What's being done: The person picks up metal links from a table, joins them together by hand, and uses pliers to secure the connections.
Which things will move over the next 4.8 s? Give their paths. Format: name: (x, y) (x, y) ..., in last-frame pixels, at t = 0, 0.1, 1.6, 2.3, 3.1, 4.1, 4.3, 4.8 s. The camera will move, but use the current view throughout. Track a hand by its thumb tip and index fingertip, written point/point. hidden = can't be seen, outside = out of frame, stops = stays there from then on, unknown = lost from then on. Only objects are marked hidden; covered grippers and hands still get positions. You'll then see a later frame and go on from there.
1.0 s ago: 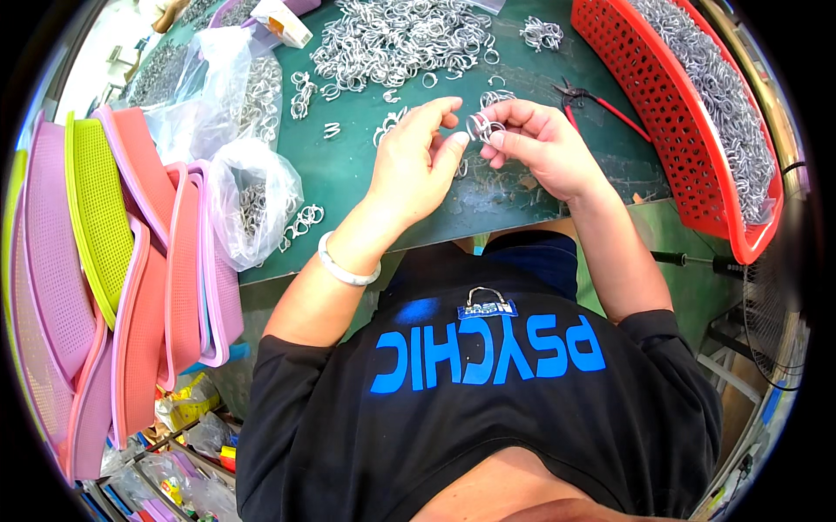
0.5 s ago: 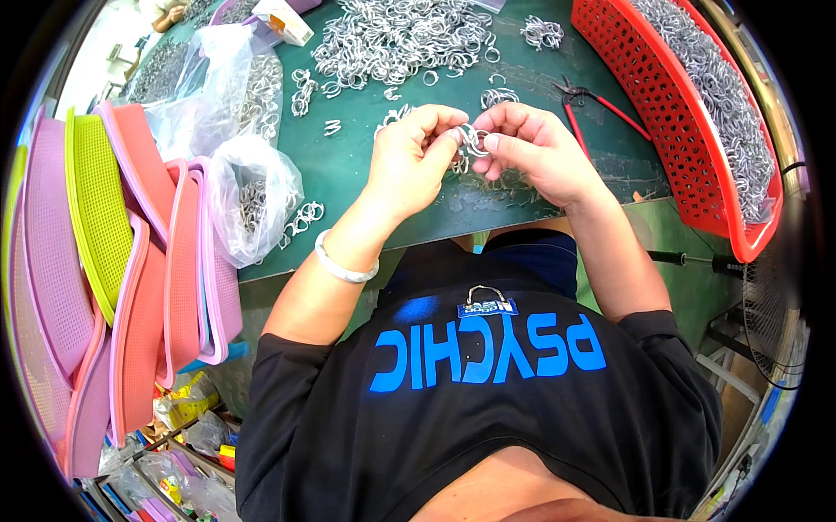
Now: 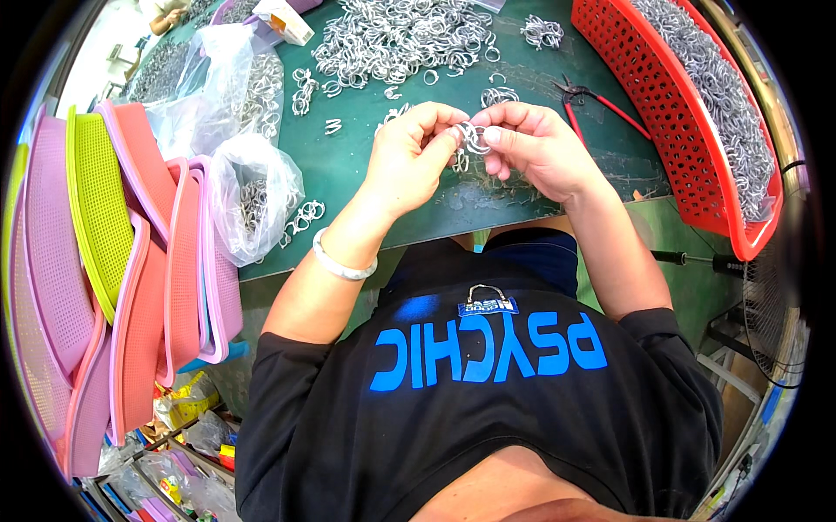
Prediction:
small bunch of silver metal links: (472, 138) (471, 138) (468, 134) (467, 136) (466, 138) (471, 159) (486, 162) (639, 2)
left hand: (457, 133)/(465, 125) (457, 132)/(466, 126) (448, 134)/(459, 126) (449, 134)/(460, 127) (445, 137)/(459, 130) (460, 151)/(471, 138) (476, 153)/(487, 141) (473, 150)/(489, 147)
right hand: (486, 132)/(473, 129) (486, 130)/(473, 127) (486, 130)/(469, 123) (486, 133)/(469, 125) (483, 133)/(465, 126) (482, 152)/(461, 133) (500, 158)/(481, 144) (651, 7)/outside

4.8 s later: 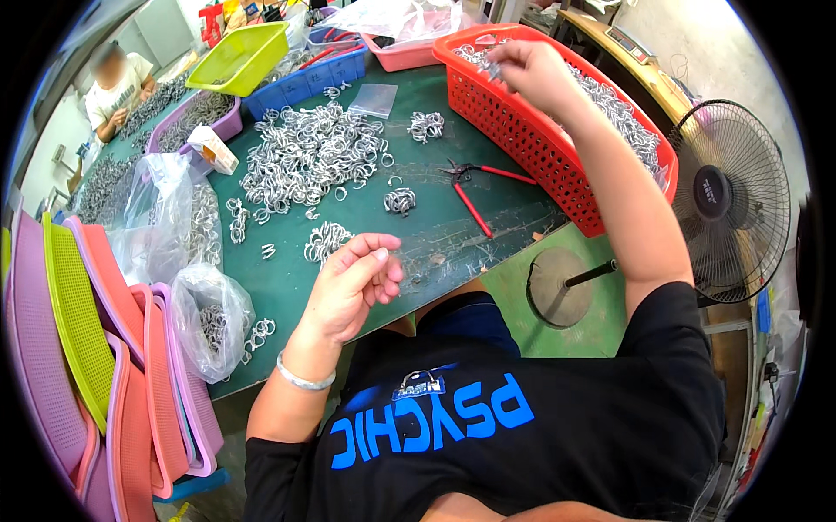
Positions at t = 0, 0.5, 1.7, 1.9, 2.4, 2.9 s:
round cluster of silver metal links: (400, 201) (400, 201) (414, 200) (415, 201) (386, 175) (388, 207)
left hand: (380, 250)/(393, 244) (341, 276)/(351, 268) (354, 306)/(356, 295) (355, 306)/(355, 295) unknown
right hand: (502, 69)/(486, 62) (480, 64)/(473, 48) (419, 189)/(411, 184) (429, 188)/(424, 184) (412, 180)/(417, 175) (419, 191)/(423, 185)

